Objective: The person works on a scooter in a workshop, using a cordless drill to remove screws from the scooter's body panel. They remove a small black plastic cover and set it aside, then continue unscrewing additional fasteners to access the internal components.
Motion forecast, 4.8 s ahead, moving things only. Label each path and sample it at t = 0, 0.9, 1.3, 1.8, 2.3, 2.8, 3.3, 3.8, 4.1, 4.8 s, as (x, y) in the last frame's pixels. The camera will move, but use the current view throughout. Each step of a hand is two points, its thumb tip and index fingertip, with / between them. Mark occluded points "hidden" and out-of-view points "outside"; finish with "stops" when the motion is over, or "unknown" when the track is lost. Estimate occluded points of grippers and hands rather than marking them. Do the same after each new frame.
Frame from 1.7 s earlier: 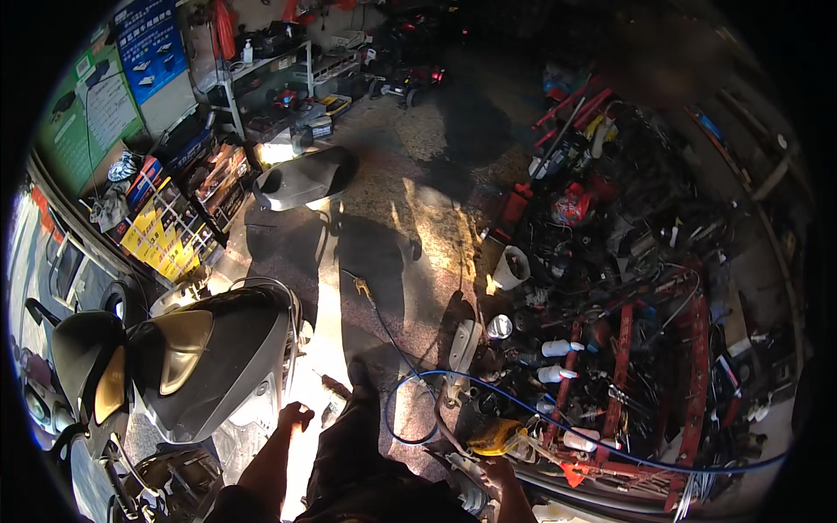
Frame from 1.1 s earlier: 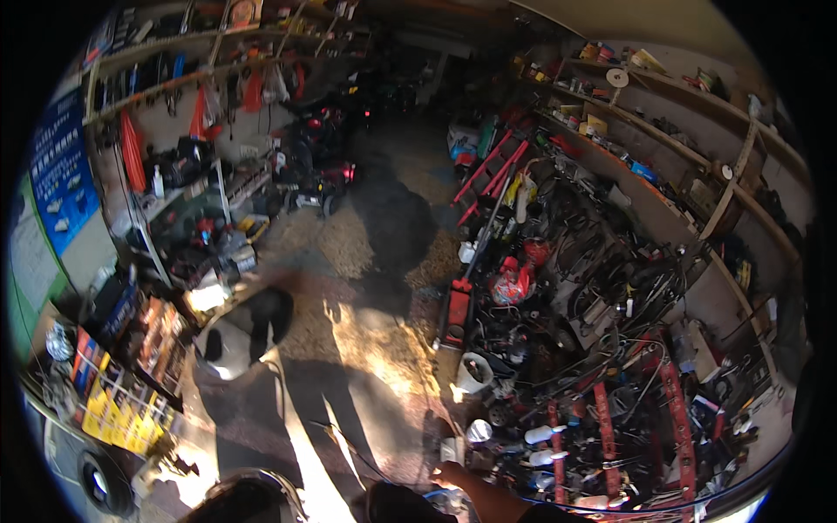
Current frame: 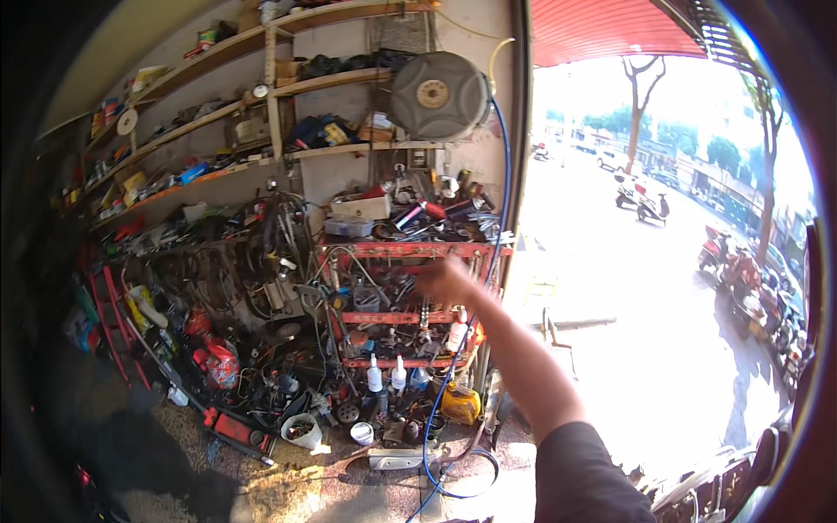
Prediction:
left hand: (276, 469)/(277, 472) (279, 509)/(281, 514) outside outside outside outside unknown
right hand: (420, 287)/(417, 283) (448, 463)/(446, 461) (405, 477)/(407, 477) (395, 495)/(401, 493) outside outside outside unknown

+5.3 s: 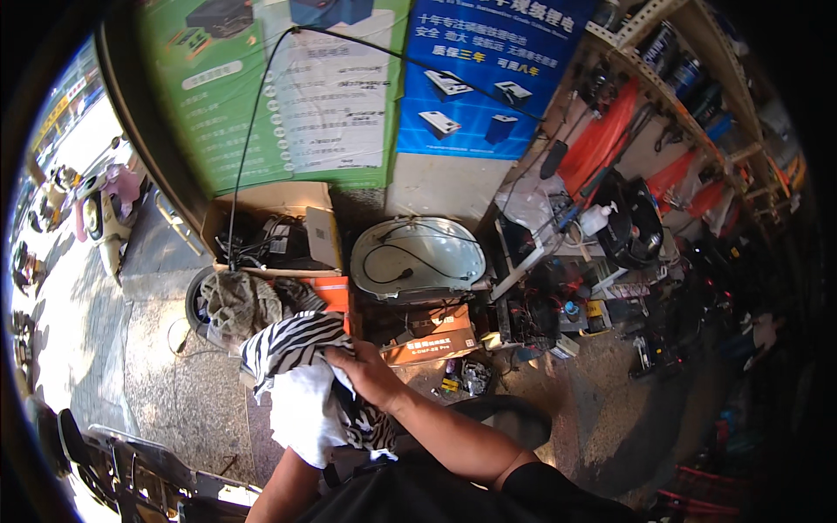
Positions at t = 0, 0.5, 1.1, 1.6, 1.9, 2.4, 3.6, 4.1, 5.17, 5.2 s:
zebra-striped and white cloth: (311, 379) (407, 379) (430, 391) (422, 386) (319, 389) (408, 380) (329, 391) (200, 434) (180, 399) (179, 401)
left hand: (327, 373)/(325, 362) (430, 356)/(434, 347) (438, 373)/(445, 367) (421, 380)/(410, 358) (320, 341)/(309, 321) (390, 327)/(387, 306) (354, 417)/(351, 407) (175, 393)/(181, 380) (179, 381)/(181, 376) (176, 382)/(179, 377)
right hand: (325, 354)/(317, 352) (667, 388)/(677, 380) (690, 444)/(694, 438) (384, 396)/(386, 376) (377, 405)/(372, 372) (536, 467)/(537, 458) (314, 397)/(310, 376) (215, 443)/(209, 423) (193, 384)/(170, 363) (199, 394)/(172, 370)

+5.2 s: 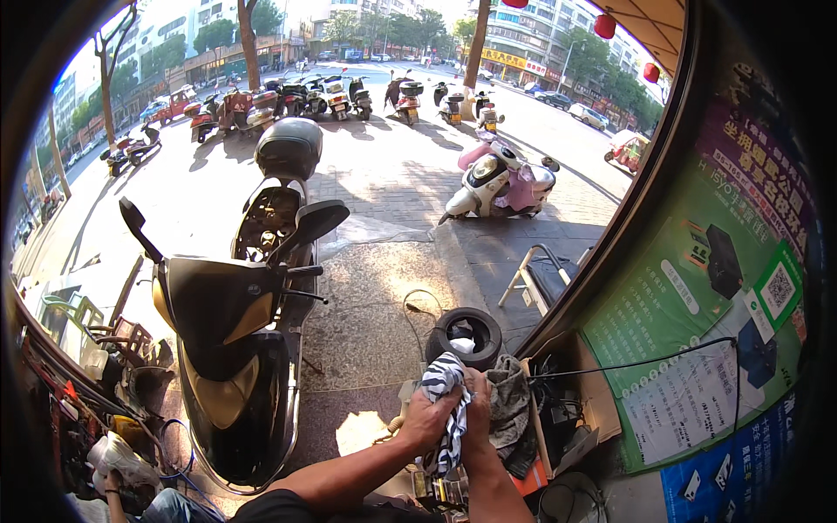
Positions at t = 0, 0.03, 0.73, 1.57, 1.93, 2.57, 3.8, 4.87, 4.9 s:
zebra-striped and white cloth: (446, 399) (443, 397) (431, 400) (435, 407) (446, 423) (486, 419) (453, 437) (446, 445) (442, 450)
left hand: (458, 391)/(460, 388) (455, 385)/(456, 384) (442, 401)/(450, 389) (451, 425)/(454, 413) (464, 427)/(468, 415) (470, 446)/(465, 453) (467, 465)/(460, 469) (449, 484)/(486, 417) (449, 488)/(487, 421)
right hand: (448, 394)/(461, 367) (440, 402)/(456, 371) (464, 438)/(470, 384) (443, 436)/(450, 381) (466, 406)/(458, 387) (503, 421)/(495, 414) (475, 430)/(462, 411) (449, 452)/(450, 431) (447, 452)/(449, 431)

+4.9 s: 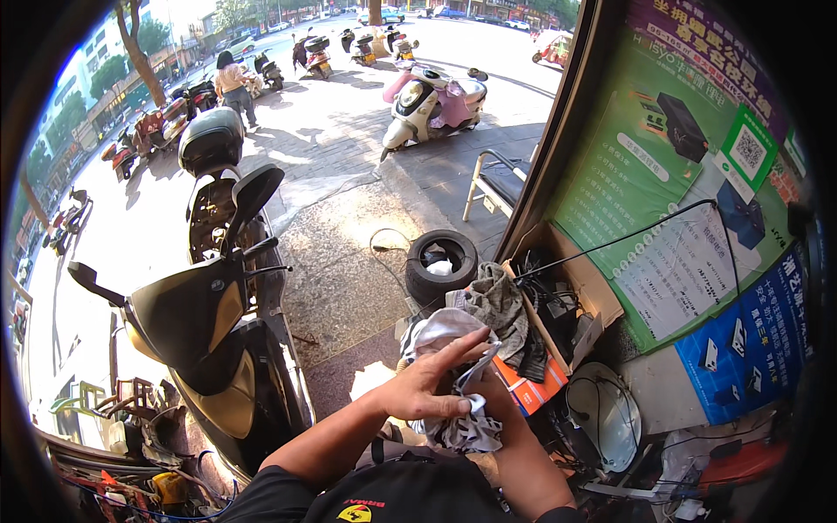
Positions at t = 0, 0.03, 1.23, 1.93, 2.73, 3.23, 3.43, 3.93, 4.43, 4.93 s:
zebra-striped and white cloth: (451, 373) (450, 379) (409, 347) (392, 326) (473, 354) (586, 321) (582, 314) (560, 322) stops
left hand: (466, 413)/(480, 330) (467, 417)/(482, 333) (418, 317)/(427, 313) (405, 316)/(412, 299) (483, 356)/(480, 334) (445, 391)/(449, 390) (411, 400)/(415, 397) (369, 416)/(371, 413) (341, 415)/(341, 411) (355, 447)/(351, 442)
right hand: (456, 379)/(449, 357) (454, 380)/(448, 356) (406, 363)/(417, 344) (445, 328)/(425, 340) (458, 382)/(487, 345) (581, 334)/(586, 329) (586, 324)/(594, 319) (518, 367)/(533, 353) (519, 365)/(530, 352) (454, 386)/(458, 379)

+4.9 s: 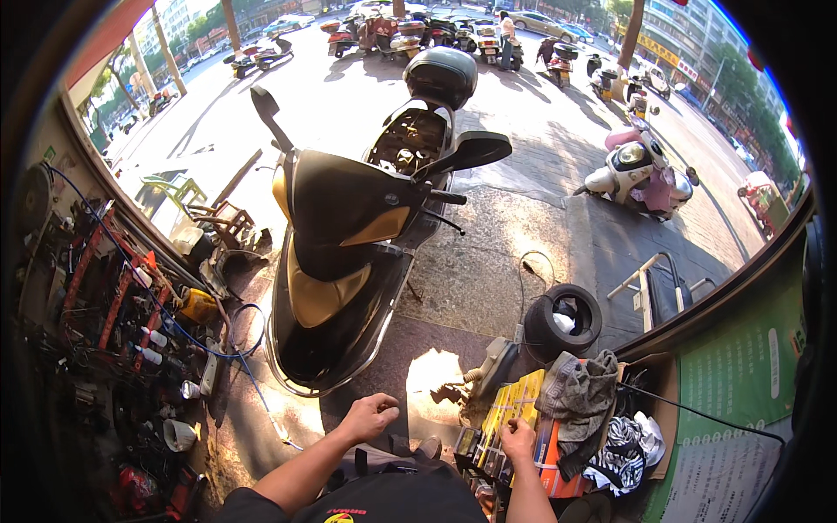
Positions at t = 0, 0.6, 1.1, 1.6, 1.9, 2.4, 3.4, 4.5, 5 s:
left hand: (396, 411)/(395, 404) (335, 418)/(335, 410) (261, 430)/(263, 428) (256, 471)/(261, 474) (251, 471)/(256, 474) (206, 455)/(210, 458) (192, 437)/(197, 440) (171, 384)/(174, 386) (180, 375)/(183, 377)
right hand: (504, 426)/(511, 423) (454, 424)/(462, 418) (402, 419)/(408, 421) (328, 381)/(337, 377) (318, 371)/(327, 363) (287, 378)/(297, 370) (269, 345)/(277, 342) (255, 351)/(262, 354) (261, 400)/(269, 404)

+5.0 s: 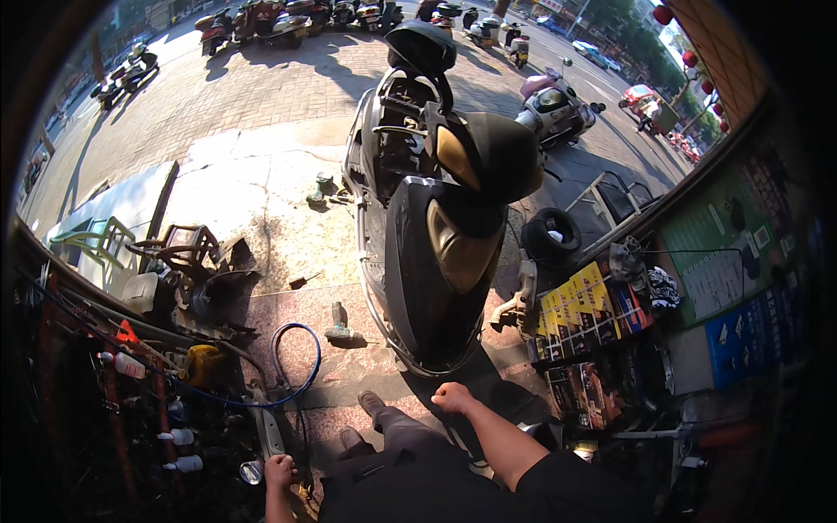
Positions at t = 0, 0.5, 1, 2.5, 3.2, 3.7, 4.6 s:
left hand: (289, 457)/(292, 456) (329, 392)/(331, 396) (444, 382)/(438, 384) (574, 292)/(568, 296) (666, 287)/(670, 279) (656, 275)/(651, 271) (663, 263)/(666, 265)
right hand: (433, 400)/(438, 399) (491, 448)/(492, 449) (534, 449)/(531, 453) (671, 298)/(668, 298) (666, 286)/(662, 285) (664, 278)/(666, 274) (659, 280)/(673, 271)

